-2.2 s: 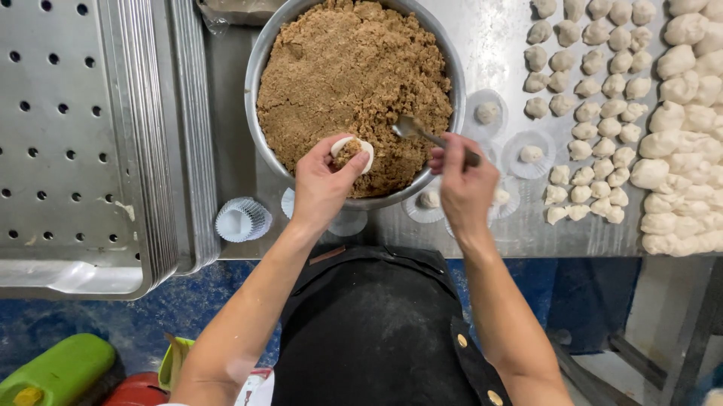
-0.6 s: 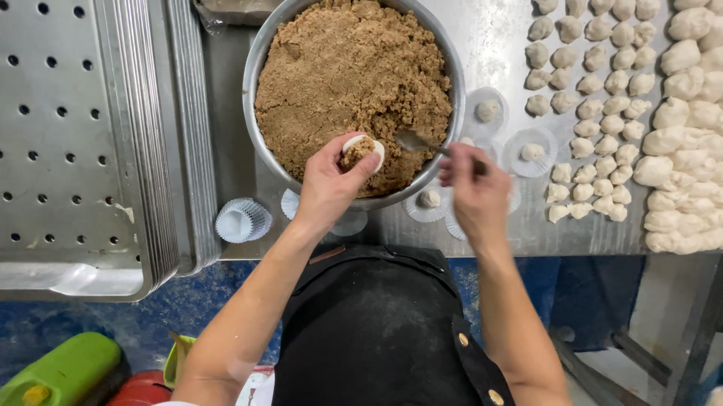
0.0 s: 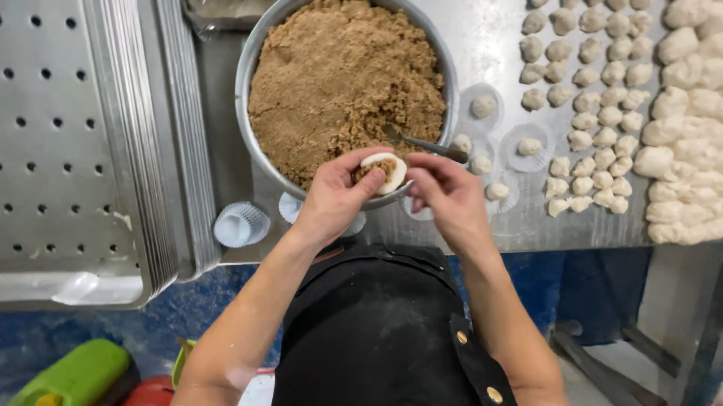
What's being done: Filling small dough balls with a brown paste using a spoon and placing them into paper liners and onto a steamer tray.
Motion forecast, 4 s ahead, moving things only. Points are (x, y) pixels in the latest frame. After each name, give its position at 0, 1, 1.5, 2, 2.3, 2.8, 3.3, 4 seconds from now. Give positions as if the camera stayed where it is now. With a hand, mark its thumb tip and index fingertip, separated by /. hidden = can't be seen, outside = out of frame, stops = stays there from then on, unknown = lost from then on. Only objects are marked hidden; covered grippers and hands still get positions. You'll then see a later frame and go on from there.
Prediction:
small white dough piece: (382, 173) (383, 193) (379, 193) (380, 187) (377, 181) (373, 169) (371, 146) (371, 162)
left hand: (383, 174)/(391, 153) (386, 192)/(393, 174) (379, 192)/(391, 173) (376, 191)/(378, 139) (372, 185)/(380, 127) (364, 151)/(367, 126) (355, 135)/(371, 123) (370, 167)/(383, 140)
right hand: (416, 173)/(409, 162) (397, 196)/(395, 180) (391, 203)/(389, 192) (387, 202)/(380, 173) (386, 193)/(375, 169) (388, 172)/(393, 160) (387, 156)/(391, 148) (383, 169)/(387, 159)

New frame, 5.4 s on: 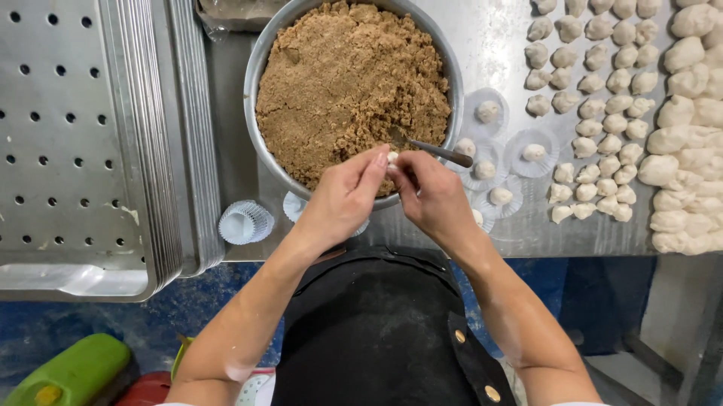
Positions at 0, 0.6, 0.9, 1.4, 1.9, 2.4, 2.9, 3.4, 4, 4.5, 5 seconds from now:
small white dough piece: (391, 159) (386, 193) (388, 232) (401, 256) (397, 238) (385, 242) (394, 237) (382, 239) (372, 240) (531, 220) (523, 227)
white paper liner: (357, 224) hidden hidden hidden hidden hidden hidden (336, 229) (376, 237) (529, 225) (524, 229)
left hand: (381, 160)/(391, 147) (377, 199)/(386, 173) (373, 215)/(401, 198) (389, 214)/(420, 216) (386, 204)/(399, 216) (382, 208)/(398, 214) (386, 213)/(393, 196) (293, 198)/(321, 191) (357, 222)/(379, 222) (458, 248)/(455, 239) (670, 376)/(692, 346)
right hand: (392, 172)/(397, 160) (403, 197)/(403, 184) (401, 223)/(407, 207) (406, 248)/(413, 239) (406, 233)/(412, 228) (394, 234)/(397, 227) (392, 239)/(399, 211) (350, 234)/(340, 221) (374, 245)/(373, 226) (516, 217)/(531, 210) (555, 196)/(560, 198)

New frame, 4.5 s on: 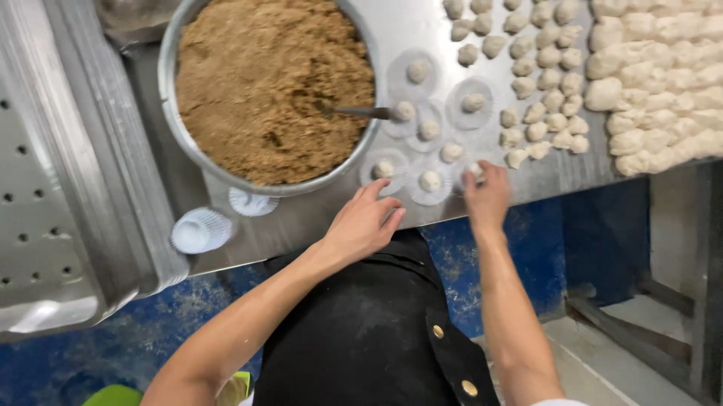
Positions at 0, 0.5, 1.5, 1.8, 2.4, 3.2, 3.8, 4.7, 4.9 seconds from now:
small white dough piece: (516, 158) (506, 147) hidden hidden (66, 390) (262, 258) (278, 188) (246, 172) (253, 177)
left hand: (400, 214)/(398, 207) (577, 268)/(594, 231) (250, 241)/(314, 125) (150, 264)/(245, 158) (8, 290)/(123, 167) outside/(111, 353) (284, 192)/(298, 168) (233, 172)/(266, 156) (257, 184)/(273, 162)
right hand: (467, 173)/(480, 163) (505, 145)/(511, 145) (256, 236)/(268, 169) (215, 221)/(210, 142) (184, 328)/(171, 294) (300, 232)/(300, 213) (320, 165)/(312, 151) (301, 232)/(282, 175) (297, 244)/(278, 185)

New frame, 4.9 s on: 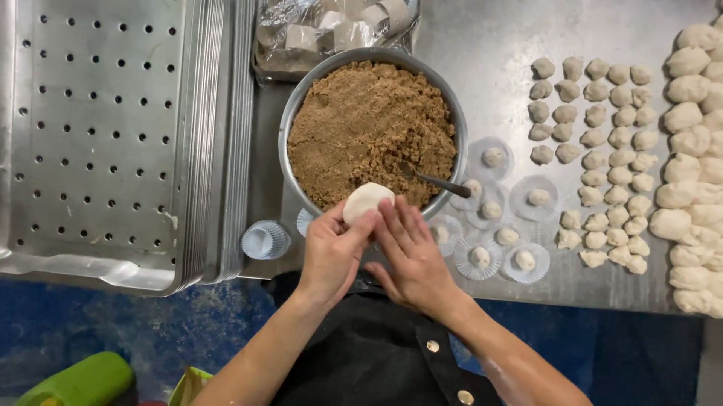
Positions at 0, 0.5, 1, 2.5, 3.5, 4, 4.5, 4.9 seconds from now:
metal spoon: (436, 180) (429, 179) (445, 168) (439, 161) (425, 172) (445, 176) (443, 177) (437, 182)
small white dough piece: (368, 203) (363, 237) (359, 218) (385, 151) (382, 154) (382, 161) (378, 165) (378, 170)
left hand: (358, 208)/(373, 195) (361, 238)/(369, 228) (365, 220)/(368, 210) (403, 156)/(392, 141) (375, 154)/(389, 143) (379, 160)/(389, 150) (382, 163)/(388, 153) (383, 167)/(387, 159)
right hand: (368, 266)/(375, 214) (429, 180)/(431, 168) (456, 171)/(450, 166) (459, 162)/(443, 158) (432, 202)/(431, 184) (463, 204)/(459, 183) (457, 202)/(454, 183) (447, 202)/(444, 187)

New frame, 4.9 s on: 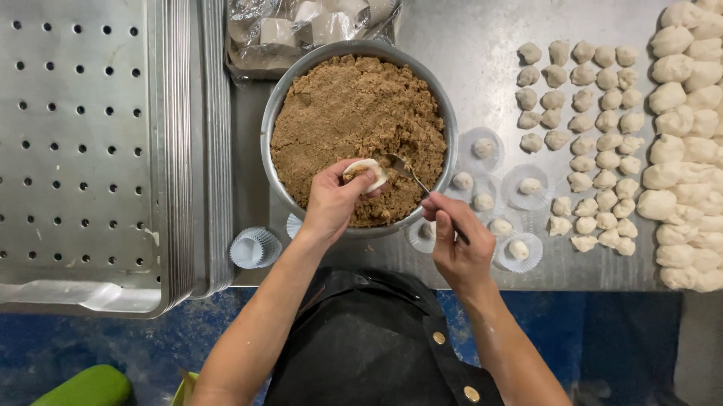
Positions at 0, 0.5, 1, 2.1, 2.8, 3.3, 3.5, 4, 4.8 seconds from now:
metal spoon: (427, 193) (432, 174) (437, 165) stops
small white dough piece: (365, 175) (375, 173) (381, 188) (384, 207) (385, 211) (384, 202) (388, 198) (388, 201) (391, 205)
left hand: (369, 172)/(374, 162) (359, 166)/(379, 160) (371, 186)/(385, 175) (384, 205)/(400, 197) (384, 212)/(395, 192) (377, 213)/(371, 162) (379, 201)/(387, 181) (386, 198)/(392, 184) (384, 204)/(394, 190)
right hand: (438, 210)/(434, 194) (440, 179)/(434, 170) (419, 196)/(408, 189) (395, 215)/(398, 203) (395, 220)/(396, 206) (393, 210)/(394, 200) (398, 206)/(402, 198) (399, 205)/(401, 195) (395, 216)/(394, 206)

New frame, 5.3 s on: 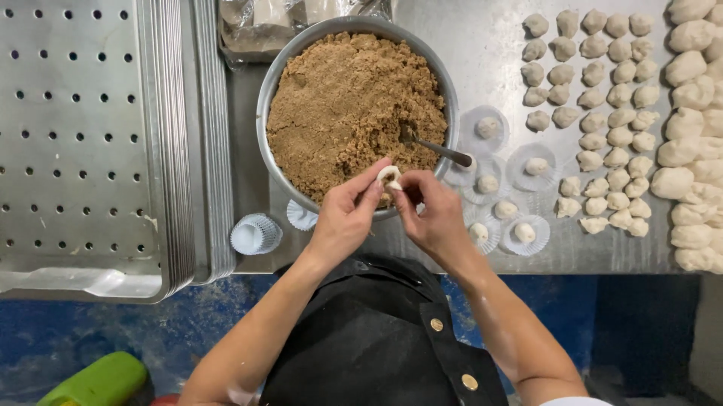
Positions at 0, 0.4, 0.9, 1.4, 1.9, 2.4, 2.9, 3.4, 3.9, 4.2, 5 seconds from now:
small white dough piece: (389, 180) (393, 189) (383, 198) (382, 207) (378, 204) (381, 212) (378, 212) (375, 216) (374, 219) (375, 222) (366, 240)
left hand: (381, 186)/(388, 161) (383, 186)/(390, 165) (369, 197)/(388, 182) (371, 191)/(393, 188) (370, 180)/(379, 198) (384, 188)/(371, 204) (377, 184)/(381, 198) (362, 172)/(382, 213) (364, 176)/(389, 219) (366, 179)/(389, 221) (313, 242)/(317, 241)
right hand: (393, 191)/(402, 182) (393, 196)/(400, 177) (397, 208)/(398, 194) (390, 219)/(395, 203) (387, 213)/(397, 192) (387, 218)/(384, 195) (390, 219)/(385, 205) (379, 230)/(377, 205) (392, 231)/(391, 216) (390, 231)/(390, 221) (372, 249)/(370, 231)

